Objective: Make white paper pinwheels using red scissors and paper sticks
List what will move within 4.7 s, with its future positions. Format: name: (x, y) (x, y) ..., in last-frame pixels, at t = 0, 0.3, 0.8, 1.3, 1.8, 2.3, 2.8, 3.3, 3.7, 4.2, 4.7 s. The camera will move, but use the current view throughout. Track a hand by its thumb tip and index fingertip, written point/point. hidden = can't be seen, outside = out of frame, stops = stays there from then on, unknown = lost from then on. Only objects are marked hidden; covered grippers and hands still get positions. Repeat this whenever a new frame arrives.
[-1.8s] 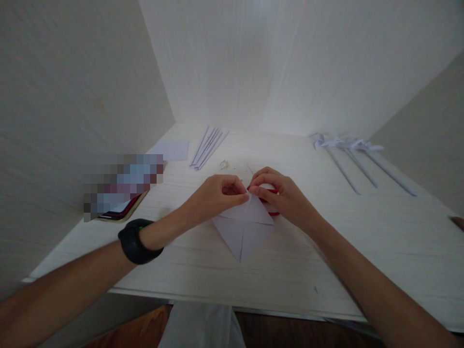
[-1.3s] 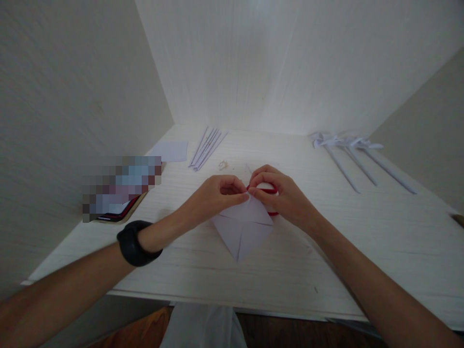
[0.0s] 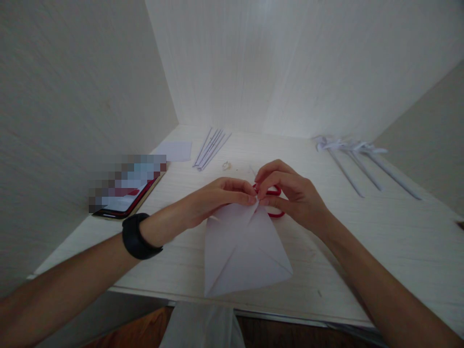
white paper square with diagonal cuts: (243, 238) (246, 229) (244, 221) (243, 222) (244, 221) (244, 218) (244, 216) (248, 227) (252, 225) (253, 218) (254, 216)
left hand: (257, 202)/(256, 203) (263, 200)/(254, 202) (260, 196)/(254, 195) (260, 196)/(252, 196) (257, 197)/(250, 196) (255, 194)/(246, 193) (253, 191)/(246, 193) (256, 197)/(249, 203) (261, 204)/(254, 207) stops
right hand: (258, 199)/(258, 200) (258, 200)/(258, 195) (256, 190)/(260, 194) (254, 191)/(258, 195) (255, 191)/(259, 197) (252, 189)/(257, 194) (251, 187)/(255, 193) (253, 194)/(258, 202) (256, 197)/(260, 206) stops

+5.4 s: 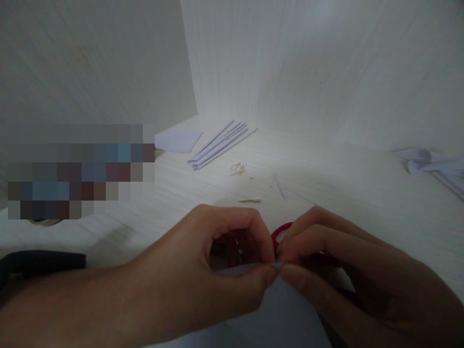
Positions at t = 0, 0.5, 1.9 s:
white paper square with diagonal cuts: (268, 326) (267, 322) outside
left hand: (279, 279)/(269, 280) (289, 278)/(275, 275) (299, 317)/(276, 318)

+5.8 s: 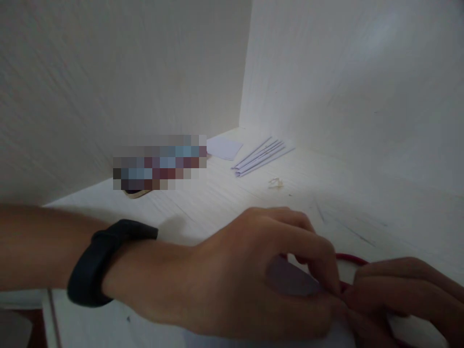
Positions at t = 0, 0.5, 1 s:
white paper square with diagonal cuts: (304, 338) outside outside
left hand: (336, 312)/(340, 317) (375, 308)/(353, 309) (374, 312)/(352, 314)

